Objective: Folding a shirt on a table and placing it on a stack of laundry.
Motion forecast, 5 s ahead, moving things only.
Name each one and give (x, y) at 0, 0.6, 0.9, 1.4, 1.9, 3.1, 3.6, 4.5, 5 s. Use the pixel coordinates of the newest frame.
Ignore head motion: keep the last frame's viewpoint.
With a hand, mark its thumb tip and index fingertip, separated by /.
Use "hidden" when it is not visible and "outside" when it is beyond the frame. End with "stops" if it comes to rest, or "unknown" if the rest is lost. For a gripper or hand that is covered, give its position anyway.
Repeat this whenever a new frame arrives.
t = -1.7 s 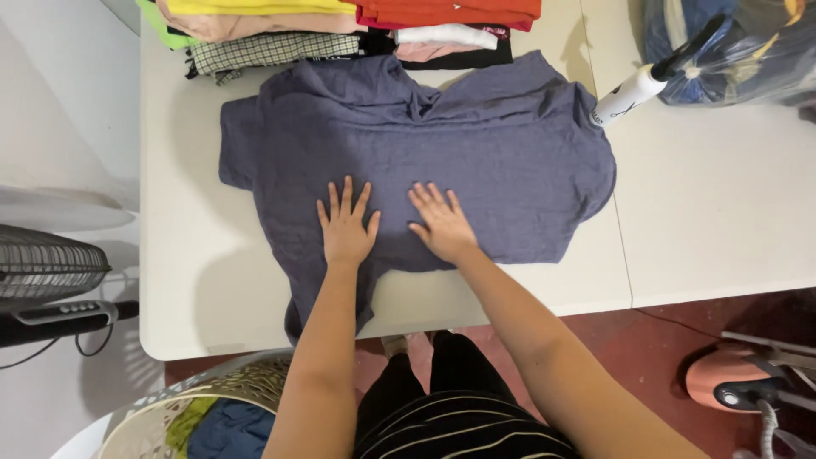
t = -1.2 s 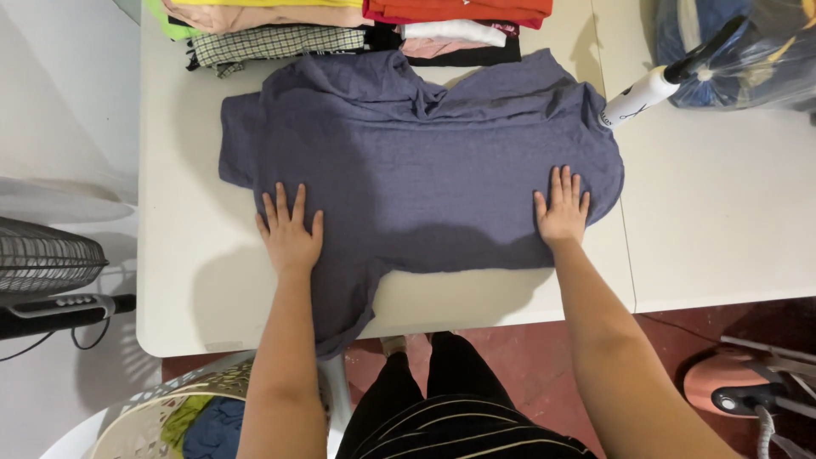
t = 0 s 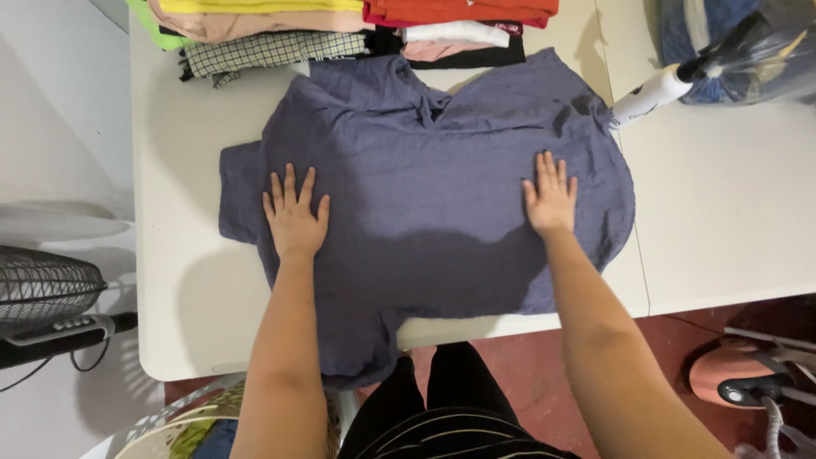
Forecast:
purple button-up shirt: (427, 210) (437, 239) (439, 241) (433, 225) (432, 224) (437, 237) (445, 239) (459, 240) (466, 244)
left hand: (327, 197)/(313, 170) (334, 267)/(317, 239) (324, 235)/(314, 227) (347, 150)/(339, 126) (362, 150)/(354, 125) (389, 253)/(373, 223) (322, 266)/(297, 245) (355, 310)/(326, 294) (438, 316)/(425, 289)
right hand: (522, 182)/(534, 155) (534, 242)/(546, 214) (537, 225)/(543, 217) (508, 139)/(507, 116) (467, 138)/(479, 112) (465, 232)/(466, 204) (568, 230)/(590, 210) (595, 264)/(615, 242) (571, 286)/(581, 256)

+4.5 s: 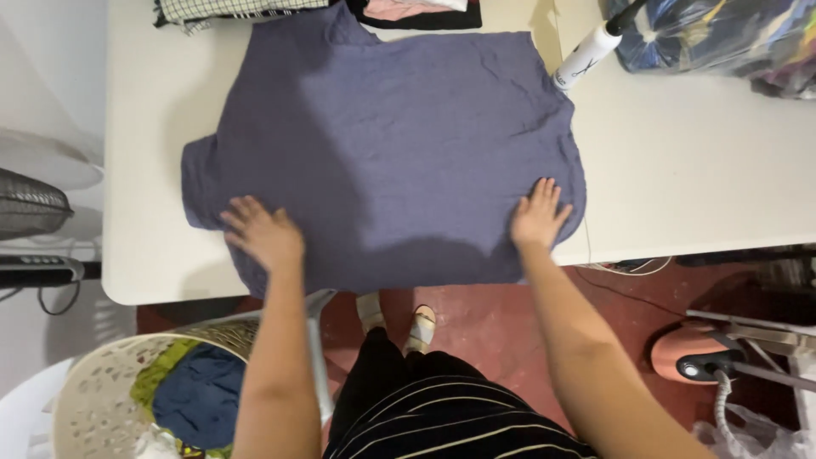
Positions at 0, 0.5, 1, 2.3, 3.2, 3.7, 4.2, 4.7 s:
purple button-up shirt: (389, 159) (392, 159) (391, 165) (378, 150) (381, 150) (374, 154) (368, 149) (380, 145)
left hand: (285, 214)/(258, 194) (361, 222)/(348, 193) (262, 273)/(219, 284) (239, 162)/(208, 158) (277, 204)/(255, 195) (293, 214)/(296, 215) (277, 156)/(300, 157) (281, 156)/(288, 150)
right hand: (517, 199)/(536, 179) (492, 213)/(502, 185) (487, 278)/(485, 244) (532, 177)/(541, 176) (468, 186)/(477, 169) (355, 254)/(358, 242) (380, 225)/(375, 201) (496, 202)/(503, 196)

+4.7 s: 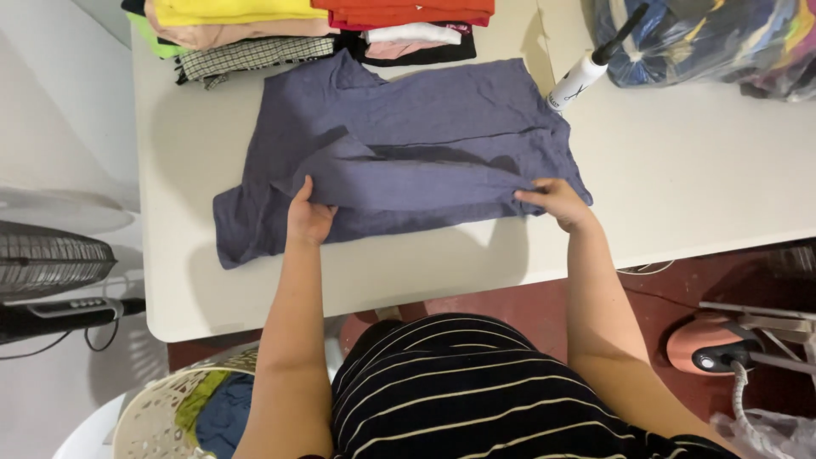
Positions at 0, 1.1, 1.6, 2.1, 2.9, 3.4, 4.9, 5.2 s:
purple button-up shirt: (402, 156) (407, 163) (396, 159) (398, 164) (391, 180) (377, 192) (371, 236) (374, 237)
left hand: (311, 176)/(316, 170) (294, 209)/(294, 211) (321, 186)/(319, 170) (320, 201)/(313, 177) (279, 149)/(252, 134) (296, 109)/(287, 122) (287, 249)/(288, 238) (284, 250)/(286, 242)
right hand: (517, 198)/(522, 192) (496, 195)/(500, 172) (509, 168)/(519, 159) (502, 183)/(508, 161) (486, 154)/(484, 131) (469, 122)/(461, 98) (292, 219)/(282, 223) (361, 189)/(346, 166)

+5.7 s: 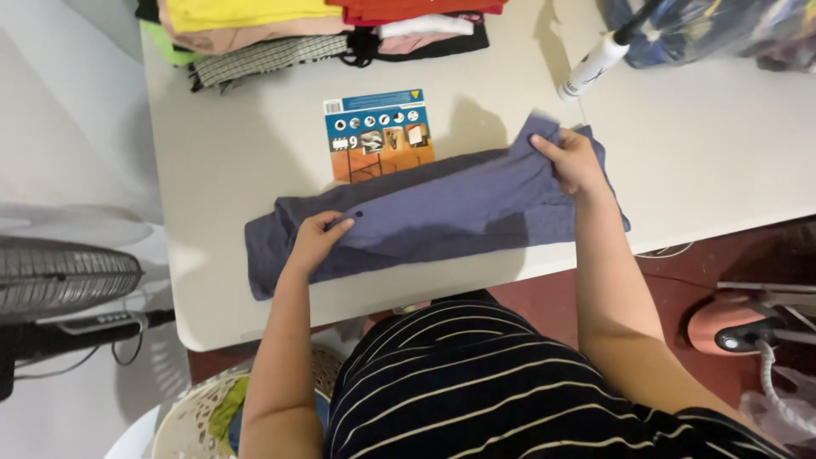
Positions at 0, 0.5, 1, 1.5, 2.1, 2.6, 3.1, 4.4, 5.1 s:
purple button-up shirt: (436, 212) (437, 217) (434, 218) (444, 205) (437, 191) (440, 192) (441, 190) (447, 193) (446, 196)
left hand: (351, 220)/(351, 219) (358, 219)/(354, 217) (349, 216)/(343, 215) (332, 197)/(329, 186) (327, 180)/(315, 160) (406, 202)/(407, 195) (407, 203)/(409, 194) (395, 199)/(407, 184) (393, 209)/(407, 201)
right hand: (534, 142)/(541, 134) (499, 190)/(494, 176) (555, 183)/(563, 163) (536, 167)/(541, 148) (538, 158)/(549, 138) (443, 222)/(438, 190) (572, 177)/(564, 154) (531, 192)/(535, 157) (573, 169)/(562, 166)

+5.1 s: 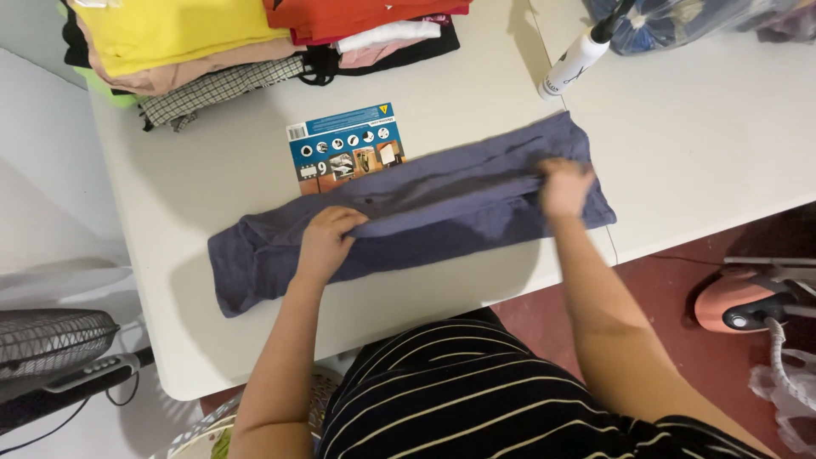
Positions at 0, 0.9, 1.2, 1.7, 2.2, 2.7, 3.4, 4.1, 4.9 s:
purple button-up shirt: (413, 213) (415, 214) (415, 217) (412, 221) (401, 228) (391, 226) (350, 238) (351, 233) (364, 176)
left hand: (354, 235)/(367, 225) (337, 232)/(328, 229) (322, 213)/(317, 215) (319, 225)/(319, 204) (331, 244)/(322, 216) (295, 224)/(311, 216) (265, 255)/(238, 236) (284, 243)/(263, 227) (255, 229)/(305, 208)
right hand: (548, 171)/(536, 167) (561, 166)/(566, 164) (562, 168)/(567, 163) (530, 179)/(535, 160) (555, 182)/(572, 179) (453, 192)/(469, 155) (414, 217)/(411, 196) (414, 211)/(431, 179) (452, 180)/(441, 191)

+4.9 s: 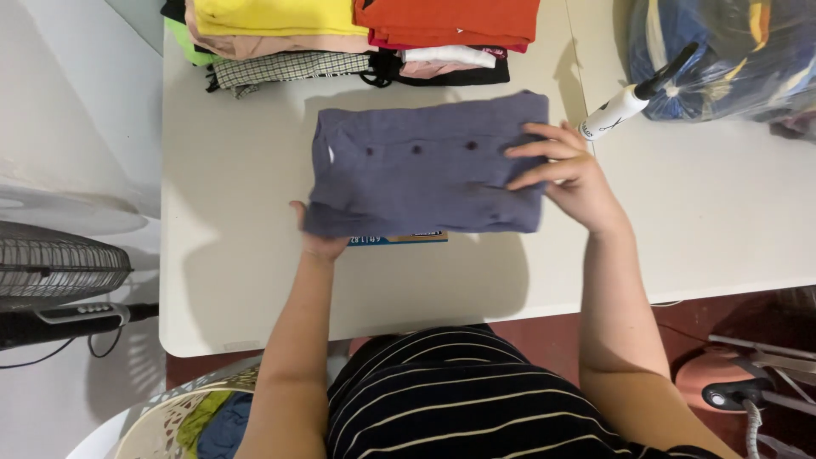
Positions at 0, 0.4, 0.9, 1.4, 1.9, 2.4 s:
purple button-up shirt: (427, 168) (438, 197) (450, 159) outside outside outside
left hand: (302, 201)/(350, 192) (342, 188)/(356, 204) (377, 147)/(361, 134) outside outside outside
right hand: (524, 181)/(512, 189) (540, 204)/(547, 191) (536, 152)/(537, 145) outside outside outside

